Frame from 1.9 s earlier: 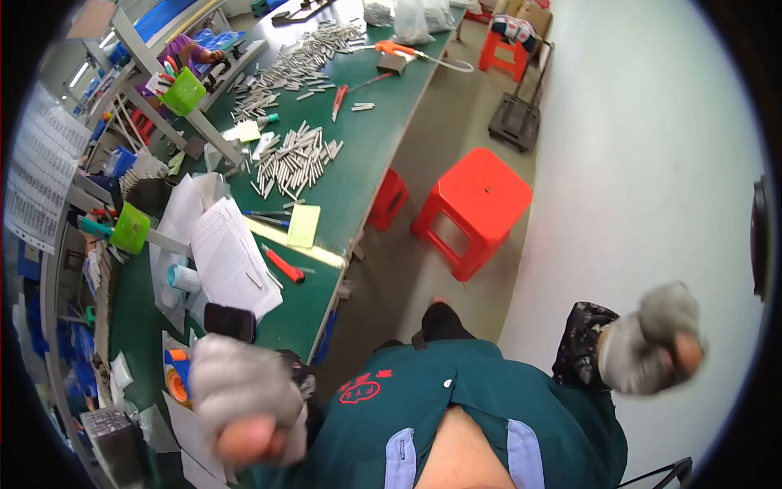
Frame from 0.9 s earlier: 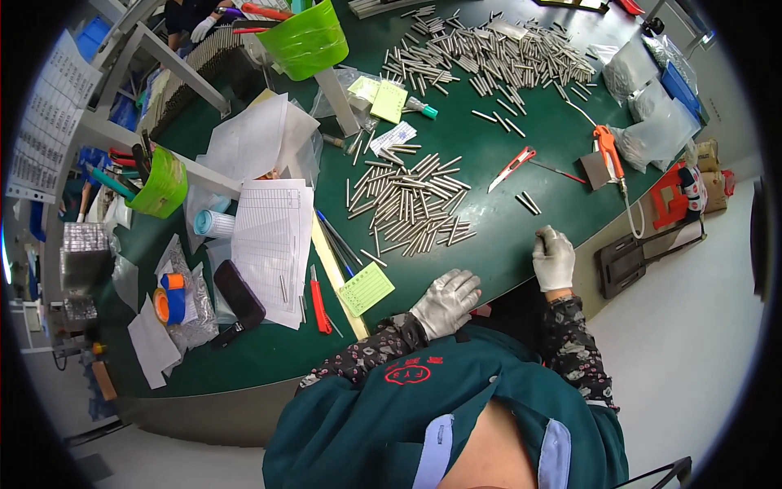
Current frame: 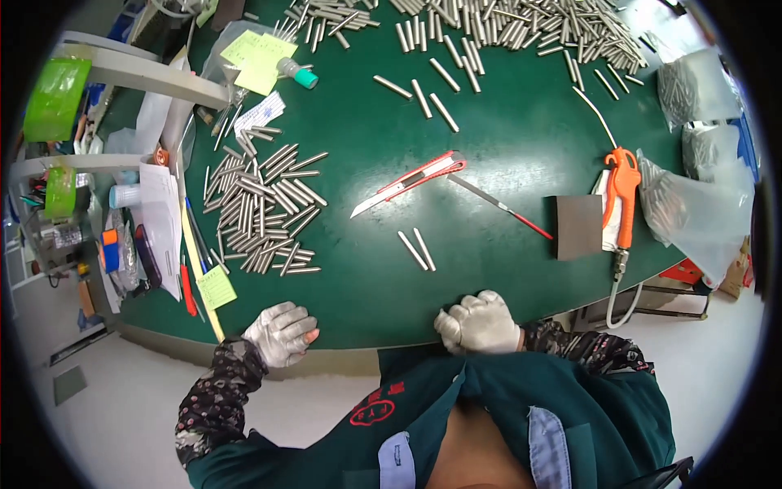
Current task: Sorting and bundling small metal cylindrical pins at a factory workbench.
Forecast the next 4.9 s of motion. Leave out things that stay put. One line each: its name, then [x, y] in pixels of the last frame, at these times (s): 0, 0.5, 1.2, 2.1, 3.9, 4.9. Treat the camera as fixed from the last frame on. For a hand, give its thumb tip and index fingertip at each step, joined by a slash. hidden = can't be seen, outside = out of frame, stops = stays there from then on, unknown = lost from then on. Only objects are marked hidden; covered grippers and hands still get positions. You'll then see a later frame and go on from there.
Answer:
orange air blow gun: [622, 187] [622, 187] [620, 152] [626, 168] stops
dark brown sanding block: [577, 226] [577, 226] [577, 226] [600, 202] [597, 229] [597, 229]
thin file with red handle: [500, 205] [500, 205] [500, 205] [500, 205] [508, 187] [511, 191]
small pile of metal pins: [262, 208] [262, 208] [262, 208] [262, 208] [250, 171] [223, 198]
left hand: [298, 352]/[315, 335] [323, 331]/[309, 315] [423, 264]/[424, 229] [397, 217]/[391, 191] [263, 169]/[245, 155] [339, 157]/[306, 122]
right hand: [449, 330]/[444, 318] [451, 318]/[450, 311] [621, 216]/[627, 196] [590, 224]/[602, 198] [528, 216]/[524, 200] [527, 215]/[523, 203]

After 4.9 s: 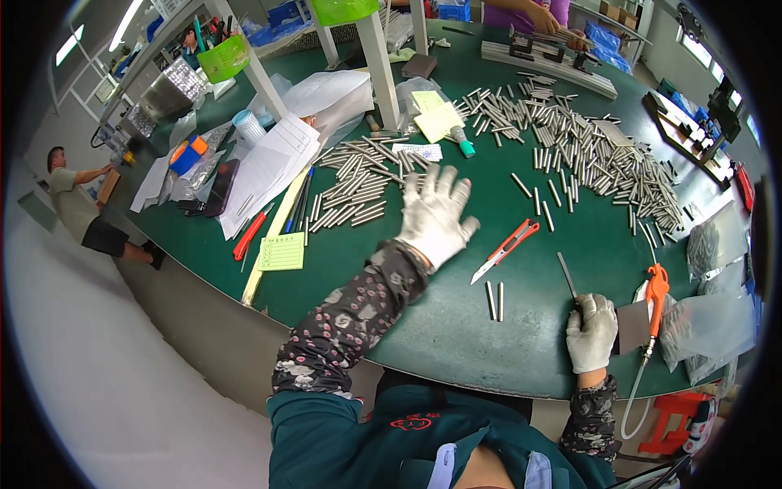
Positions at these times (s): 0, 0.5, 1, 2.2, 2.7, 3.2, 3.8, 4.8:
gray glue bottle with teal cap: [462, 142] [462, 142] [462, 142] [450, 138] [549, 294] [546, 335] [411, 194] hidden
small pile of metal pins: [364, 181] [351, 183] [347, 181] [355, 178] stops
left hand: [462, 214]/[449, 176] [417, 183]/[419, 172] [429, 163]/[426, 145] [454, 163]/[452, 143] [503, 299]/[522, 265] [510, 338]/[533, 325] [397, 202]/[392, 188] [350, 117]/[346, 104]
right hand: [578, 315]/[579, 303] [578, 317]/[580, 304] [577, 319]/[579, 307] [572, 322]/[574, 308] [563, 314]/[573, 265] [553, 341]/[558, 301] [561, 364]/[572, 342] [552, 384]/[554, 366]

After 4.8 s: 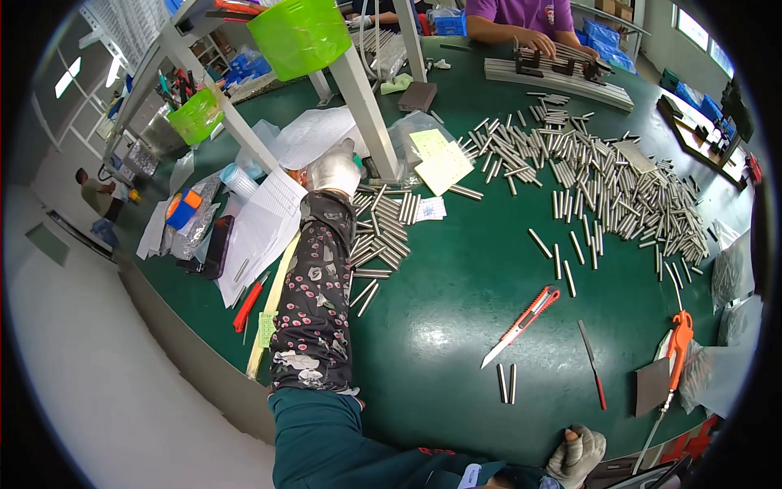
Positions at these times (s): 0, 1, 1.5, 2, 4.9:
left hand: [352, 165]/[347, 149] [218, 244]/[222, 228] [235, 229]/[240, 217] stops
right hand: [566, 443]/[568, 430] [582, 431]/[598, 408] [585, 440]/[598, 421] [582, 442]/[597, 421] unknown

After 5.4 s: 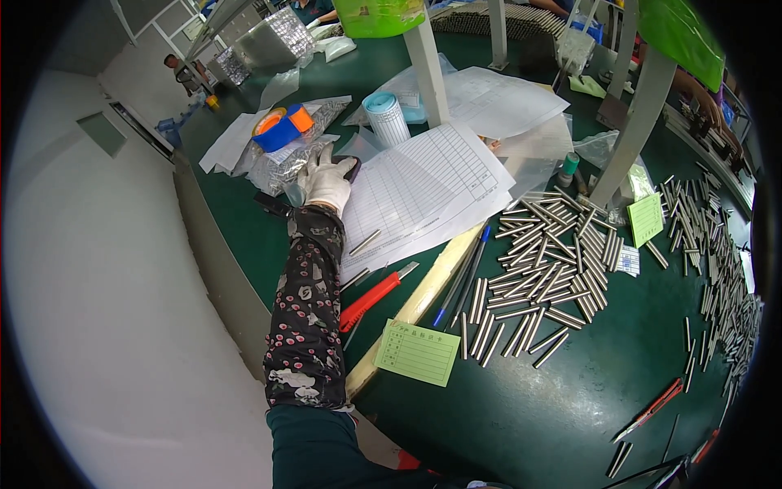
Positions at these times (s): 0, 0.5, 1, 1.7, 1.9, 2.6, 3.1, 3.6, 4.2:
thin file with red handle: [670, 441] [670, 441] [670, 441] [670, 441] [670, 441] [668, 471] hidden hidden hidden
orange utility knife with long blade: [650, 408] [650, 408] [650, 408] [650, 408] [650, 408] [650, 408] [653, 387] [617, 344] hidden

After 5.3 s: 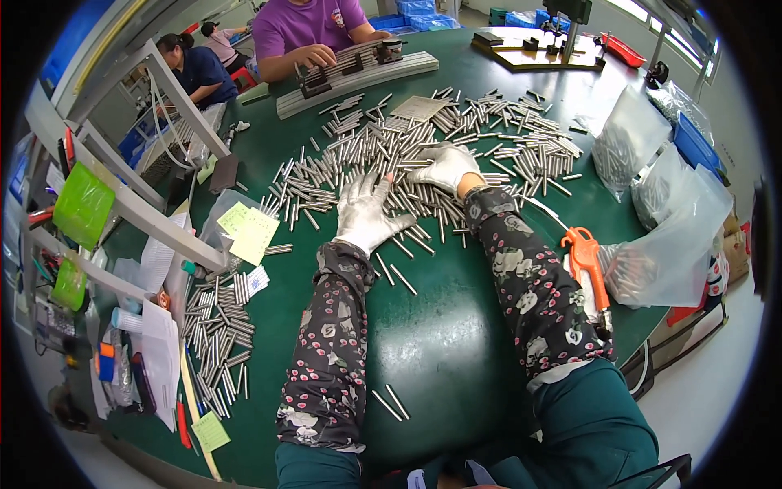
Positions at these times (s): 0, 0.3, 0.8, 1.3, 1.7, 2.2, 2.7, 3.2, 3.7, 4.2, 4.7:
loose batch of metal pins: [409, 183] [396, 222] [396, 281] [416, 296] stops
row of metal pins: hidden hidden hidden hidden hidden [463, 389] [473, 393] [485, 395] [486, 401] [497, 393] [476, 409]
left hand: [411, 224]/[384, 175] [402, 253]/[381, 204] [402, 310]/[379, 262] [404, 392]/[366, 340] [424, 409]/[409, 367] [459, 438]/[456, 397] [468, 426]/[479, 395] [466, 430]/[476, 405] [463, 429]/[464, 404] [464, 430]/[464, 409] [412, 432]/[401, 415]
right hand: [411, 179]/[424, 158] [397, 215]/[403, 191] [396, 286]/[393, 251] [461, 364]/[462, 310] [459, 403]/[448, 375] [512, 398]/[503, 389] [502, 405]/[489, 400] [514, 404]/[501, 401] [505, 401]/[493, 397] [503, 399]/[503, 383] [464, 431]/[464, 388]

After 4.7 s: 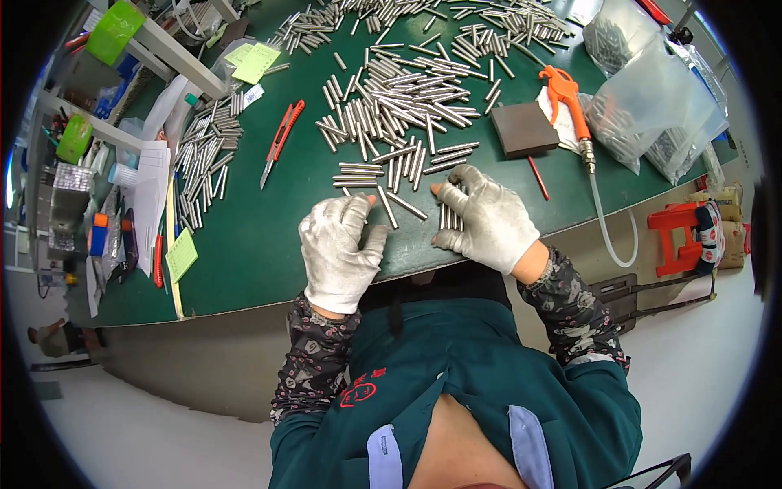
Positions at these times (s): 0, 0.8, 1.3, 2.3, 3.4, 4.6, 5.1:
row of metal pins: [452, 216] [458, 220] [434, 217] [412, 238] [416, 242] stops
left hand: [382, 231]/[371, 201] [390, 219]/[393, 203] [355, 215]/[347, 202] [405, 262]/[399, 210] [415, 280]/[395, 212] [377, 213]/[365, 194] [394, 174]/[380, 172]
right hand: [438, 243]/[441, 188] [449, 244]/[443, 201] [427, 250]/[427, 194] [419, 265]/[409, 212] [449, 262]/[427, 199] [463, 194]/[455, 190] [435, 155]/[445, 146]

